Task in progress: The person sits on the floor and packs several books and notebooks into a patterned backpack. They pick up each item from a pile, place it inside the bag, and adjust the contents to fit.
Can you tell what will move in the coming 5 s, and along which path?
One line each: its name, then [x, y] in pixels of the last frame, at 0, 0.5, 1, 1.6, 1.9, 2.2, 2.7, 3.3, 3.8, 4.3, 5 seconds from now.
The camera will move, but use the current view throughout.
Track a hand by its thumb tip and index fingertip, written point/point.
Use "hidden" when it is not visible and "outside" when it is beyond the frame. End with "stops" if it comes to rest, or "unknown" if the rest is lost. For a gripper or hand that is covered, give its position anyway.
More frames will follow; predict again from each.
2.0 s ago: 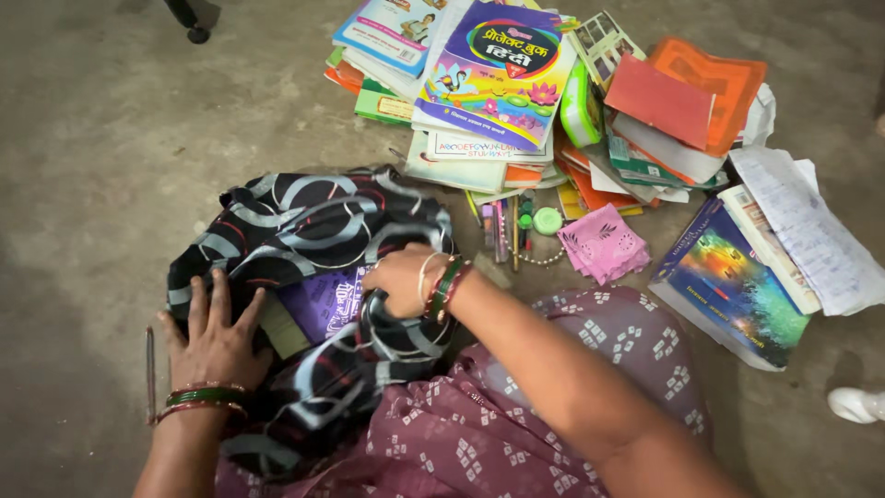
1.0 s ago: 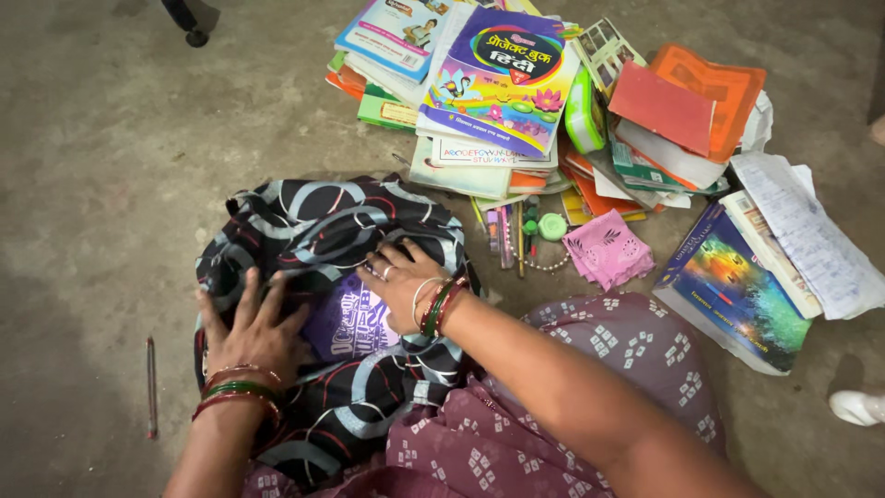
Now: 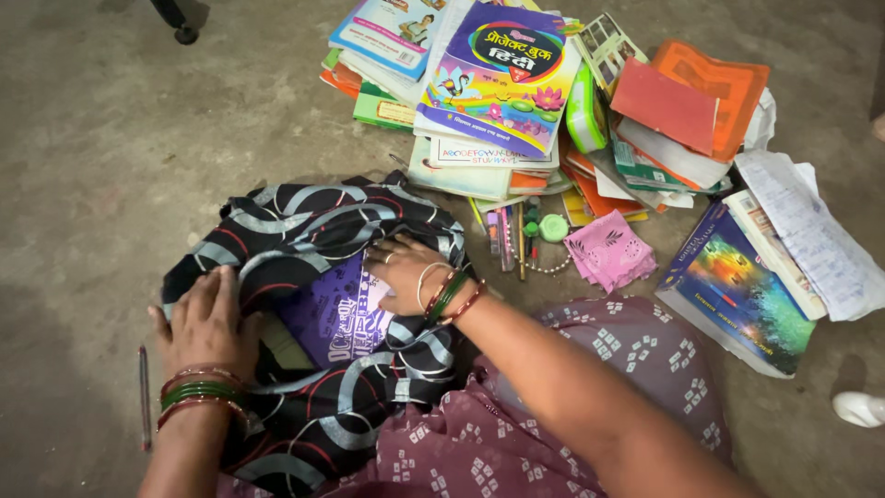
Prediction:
black patterned backpack: [315, 315] [322, 303] [329, 294] [330, 292] [328, 300] [324, 303] [297, 305] [320, 338] stops
purple book with white lettering: [336, 313] [334, 307] [325, 305] [328, 294] [338, 309] stops
left hand: [259, 313]/[228, 262] [267, 335]/[268, 295] [280, 351]/[262, 296] [285, 350]/[261, 288] [277, 338]/[265, 282] [297, 348]/[267, 287] [311, 308]/[299, 273] [453, 173]/[454, 152] [489, 154]/[493, 119] [491, 146]/[496, 118] [429, 127]/[404, 114]
right hand: [384, 306]/[364, 265] [389, 309]/[373, 287] [333, 357]/[340, 280] [335, 357]/[318, 301] [371, 315]/[344, 272] [415, 298]/[385, 263] [428, 262]/[417, 218] [487, 188]/[502, 138] [506, 179]/[525, 132] [501, 185]/[521, 133] [501, 187]/[519, 135]

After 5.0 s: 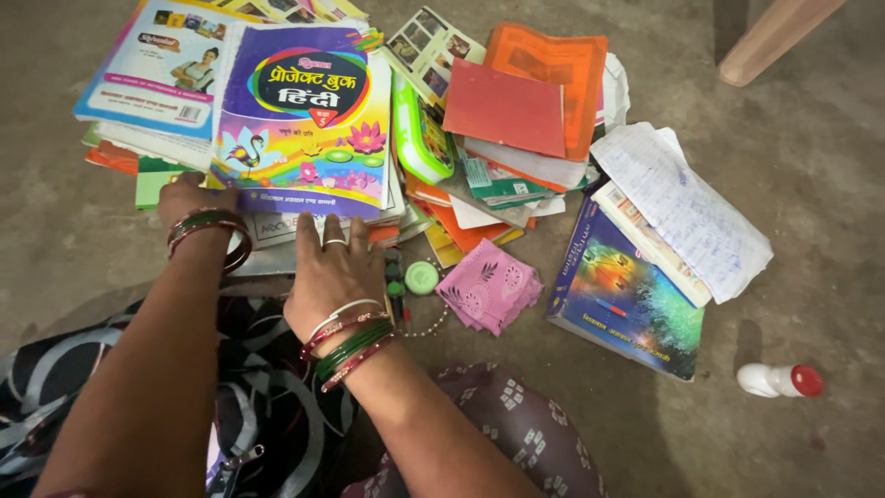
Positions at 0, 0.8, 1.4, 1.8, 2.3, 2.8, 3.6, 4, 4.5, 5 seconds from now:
colorful purple Hindi project book: [303, 120] [244, 129] outside [95, 469] [132, 460] [142, 448] [16, 421] [88, 420] [137, 410] [142, 416]
left hand: [237, 190]/[201, 180] [187, 219]/[160, 189] outside outside outside outside outside outside/[90, 482] outside/[149, 488] outside
right hand: [306, 284]/[312, 211] [253, 258]/[315, 186] outside/[113, 484] outside [157, 344]/[173, 283] [160, 412]/[165, 348] [151, 312]/[168, 270] [258, 318]/[309, 252] [164, 354]/[184, 294] [137, 424]/[127, 365]

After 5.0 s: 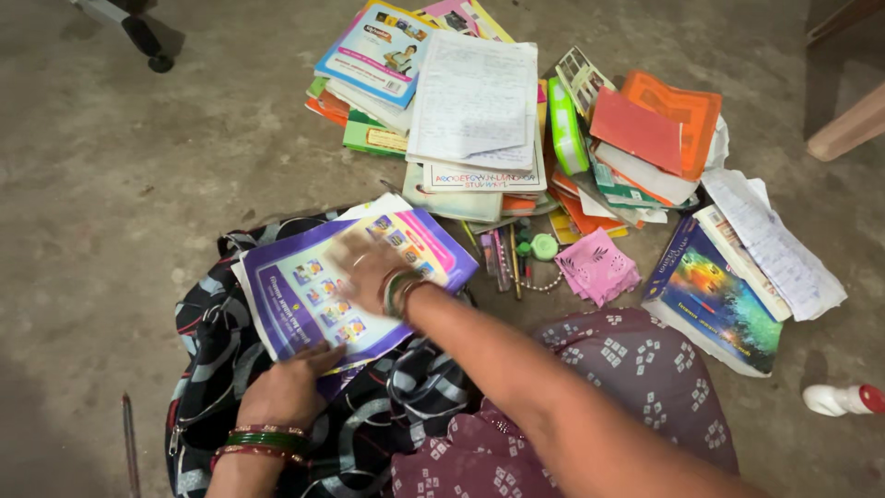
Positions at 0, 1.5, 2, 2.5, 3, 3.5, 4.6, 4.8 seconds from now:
colorful purple Hindi project book: [353, 284] [351, 287] [351, 285] [346, 281] [262, 289] [307, 306] [319, 301] [326, 295]
left hand: [321, 386]/[346, 346] [326, 269]/[290, 237] [328, 271]/[292, 239] [344, 316]/[299, 290] [123, 314]/[227, 262] [263, 329]/[258, 294] [245, 348]/[249, 331] [278, 345]/[266, 324]
right hand: [335, 295]/[331, 253] [360, 293]/[356, 248] [394, 239]/[414, 203] [415, 250]/[437, 209] [380, 267]/[348, 268] [421, 305]/[443, 250] [388, 306]/[385, 289] [387, 309]/[383, 295]

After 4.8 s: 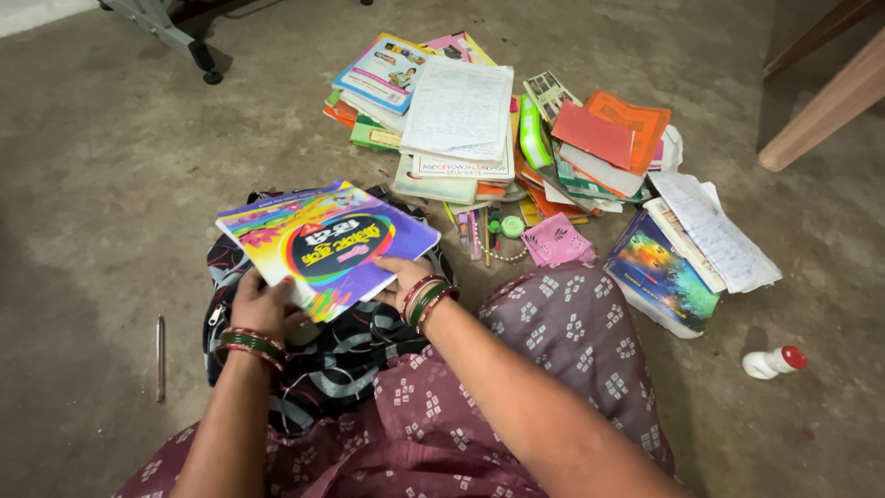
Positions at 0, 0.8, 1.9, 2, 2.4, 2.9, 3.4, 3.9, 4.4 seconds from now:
black patterned backpack: [325, 329] [318, 316] [320, 265] [312, 252] [310, 285] [321, 290] stops
colorful purple Hindi project book: [328, 246] [375, 221] [331, 278] [312, 327] [377, 265] [333, 260] [325, 251] [329, 255] [331, 256]
left hand: [287, 281]/[279, 266] [283, 320]/[290, 315] [207, 222]/[219, 171] [206, 227]/[221, 176] [206, 237]/[245, 191] [227, 249]/[274, 208] [292, 305]/[286, 259] [256, 283]/[276, 263] [259, 284]/[279, 267]
right hand: [376, 261]/[374, 253] [405, 260]/[407, 246] [395, 317]/[385, 296] [403, 345]/[388, 330] [433, 309]/[413, 296] [323, 291]/[323, 268] [322, 246]/[312, 248] [325, 344]/[341, 312] [359, 326]/[361, 308]

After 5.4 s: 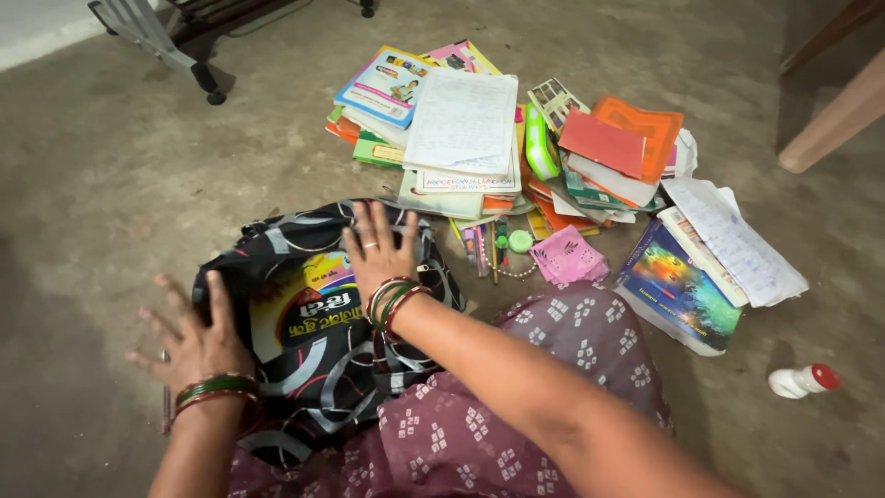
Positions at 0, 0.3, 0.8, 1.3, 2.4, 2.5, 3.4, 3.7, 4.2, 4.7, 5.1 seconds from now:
black patterned backpack: [321, 325] [307, 319] [316, 323] [320, 325] [331, 330] [329, 333] [328, 338] [327, 338] [311, 331] [323, 305] [330, 294]
colorful purple Hindi project book: [311, 304] [311, 304] [296, 304] [310, 303] [310, 305] [307, 310] [306, 315] [307, 321] [321, 301] [337, 306] [323, 299]
left hand: [226, 345]/[208, 270] [205, 321]/[215, 257] [215, 326]/[225, 285] [268, 315]/[269, 304] [226, 308]/[246, 271] [223, 312]/[245, 274] [229, 321]/[255, 278] [231, 311]/[250, 269] [302, 310]/[324, 275] [344, 274]/[354, 255] [303, 225]/[294, 203]
right hand: [372, 295]/[350, 228] [371, 234]/[347, 186] [370, 326]/[343, 259] [350, 326]/[344, 254] [301, 366]/[265, 351] [307, 382]/[271, 370] [324, 382]/[317, 367] [365, 335]/[355, 283] [380, 319]/[339, 303] [369, 251]/[346, 225] [367, 256]/[340, 223]

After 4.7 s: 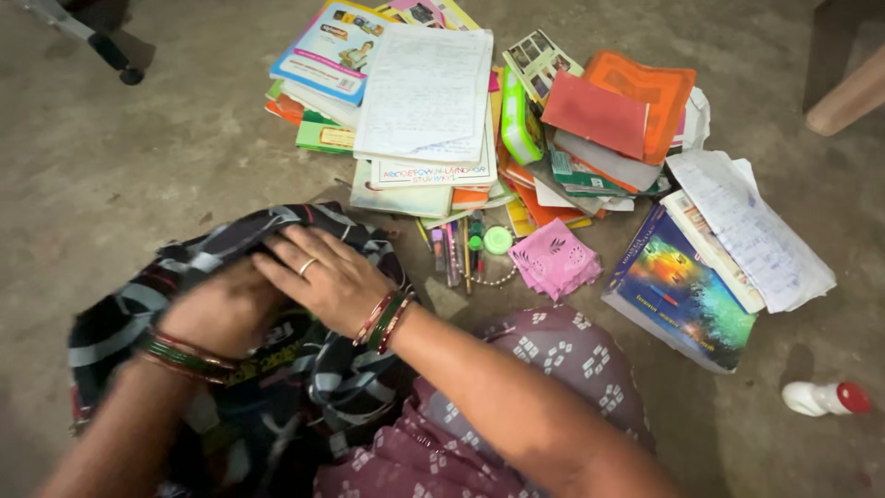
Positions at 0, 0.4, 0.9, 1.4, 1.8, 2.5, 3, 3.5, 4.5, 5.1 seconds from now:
black patterned backpack: [242, 353] [255, 332] [258, 347] [263, 344] [259, 350] [269, 360] [231, 368] [238, 365] [248, 362] [248, 362]
colorful purple Hindi project book: [263, 349] [248, 339] [245, 327] [242, 349] [235, 362] [240, 370] [253, 322] [249, 331] [266, 322] [241, 368]
left hand: [272, 304]/[284, 279] [207, 254]/[194, 224] [307, 327]/[332, 309] [323, 342]/[326, 301] [318, 359]/[321, 305] [324, 357]/[326, 308] [190, 382]/[178, 294] [148, 402]/[195, 329] [280, 355]/[307, 337] [308, 379]/[330, 324]
right hand: [297, 278]/[258, 252] [303, 275]/[261, 241] [330, 280]/[298, 245] [328, 292]/[298, 256] [329, 305]/[293, 262] [326, 304]/[287, 268] [311, 263]/[282, 243] [357, 290]/[328, 256] [329, 331]/[352, 318] [356, 341]/[314, 300]

